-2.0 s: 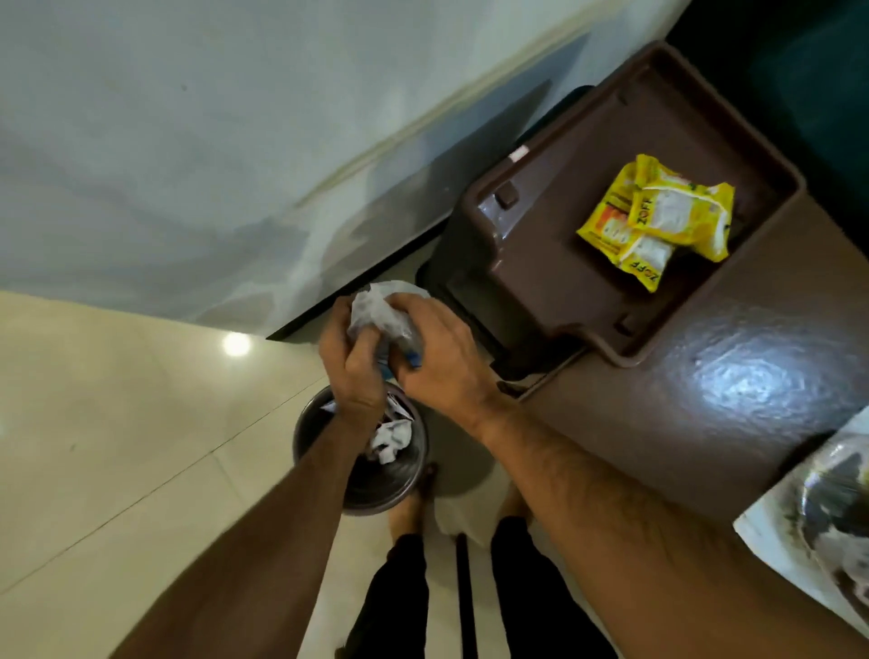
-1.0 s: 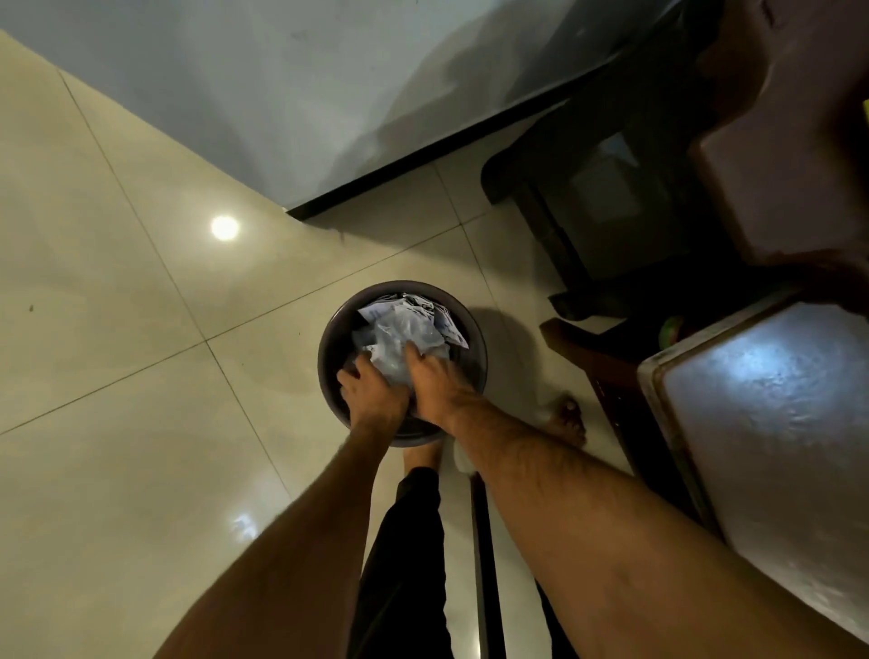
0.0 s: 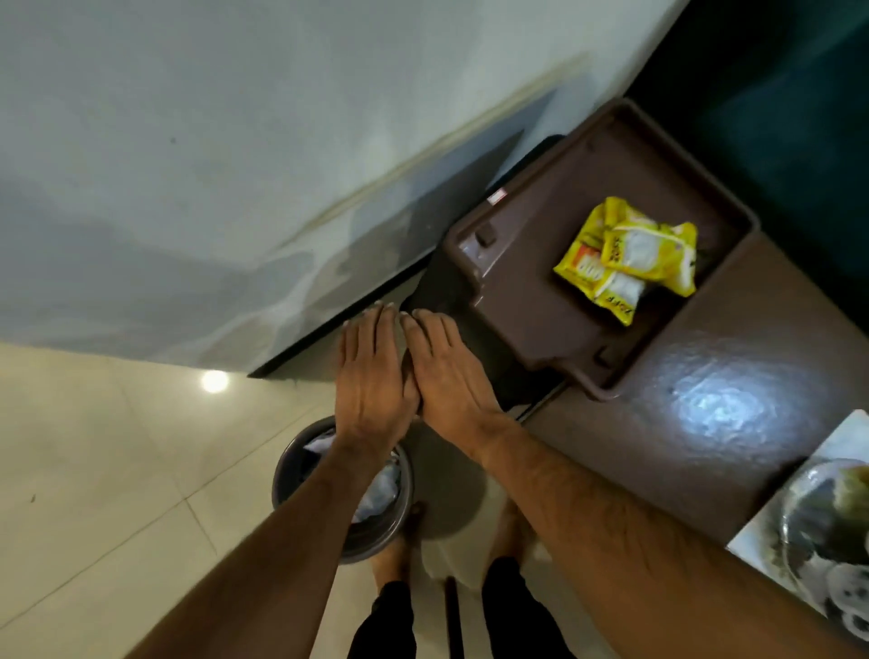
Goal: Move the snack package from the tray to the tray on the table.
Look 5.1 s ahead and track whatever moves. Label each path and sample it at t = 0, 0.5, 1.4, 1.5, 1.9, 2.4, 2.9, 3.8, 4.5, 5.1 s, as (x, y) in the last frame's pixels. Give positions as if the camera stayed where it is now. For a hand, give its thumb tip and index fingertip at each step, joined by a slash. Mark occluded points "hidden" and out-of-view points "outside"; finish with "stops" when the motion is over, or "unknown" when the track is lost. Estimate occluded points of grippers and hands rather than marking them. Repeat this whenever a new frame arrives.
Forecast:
yellow Zoff soya chunks packet: (649, 249) (649, 249) (655, 216) (674, 215) (698, 210) (667, 231) (648, 228) (731, 246) outside outside
yellow Zoff soya chunks packet: (600, 273) (600, 273) (597, 262) (594, 259) (606, 194) (575, 200) (578, 212) (652, 230) (862, 387) outside
left hand: (410, 351)/(389, 316) (591, 267)/(576, 226) (591, 243)/(579, 226) (577, 238)/(578, 220) (592, 176)/(617, 167) (580, 206)/(559, 202) (586, 236)/(571, 200) (665, 247)/(663, 221) outside outside
right hand: (404, 378)/(407, 318) (620, 285)/(637, 234) (656, 230)/(682, 201) (687, 208)/(703, 190) (754, 186)/(719, 183) (688, 232)/(684, 222) (678, 233)/(681, 216) (743, 274)/(788, 233) outside outside

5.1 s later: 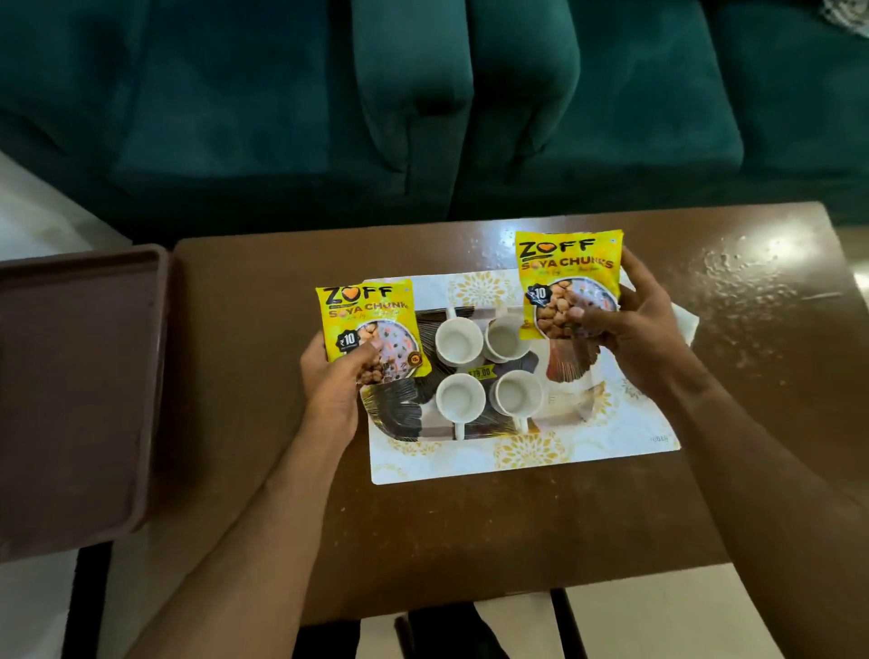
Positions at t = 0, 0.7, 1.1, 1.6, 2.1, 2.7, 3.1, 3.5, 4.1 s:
yellow Zoff soya chunks packet: (569, 283) (603, 340) (604, 329) (585, 333) (576, 326) (565, 321) (564, 327) (572, 299) (572, 299)
yellow Zoff soya chunks packet: (372, 332) (389, 365) (398, 364) (390, 370) (400, 366) stops
left hand: (383, 346)/(369, 330) (400, 380)/(384, 360) (382, 354)/(380, 359) (376, 373)/(356, 382) (420, 377)/(390, 335) (420, 374)/(389, 335) (402, 368)/(366, 339) (473, 391)/(430, 359) (481, 404)/(450, 370)
right hand: (569, 319)/(598, 249) (578, 377)/(600, 313) (572, 352)/(589, 312) (580, 340)/(590, 343) (550, 352)/(561, 316) (546, 354)/(555, 316) (585, 341)/(597, 316) (520, 385)/(543, 359) (507, 410)/(526, 366)

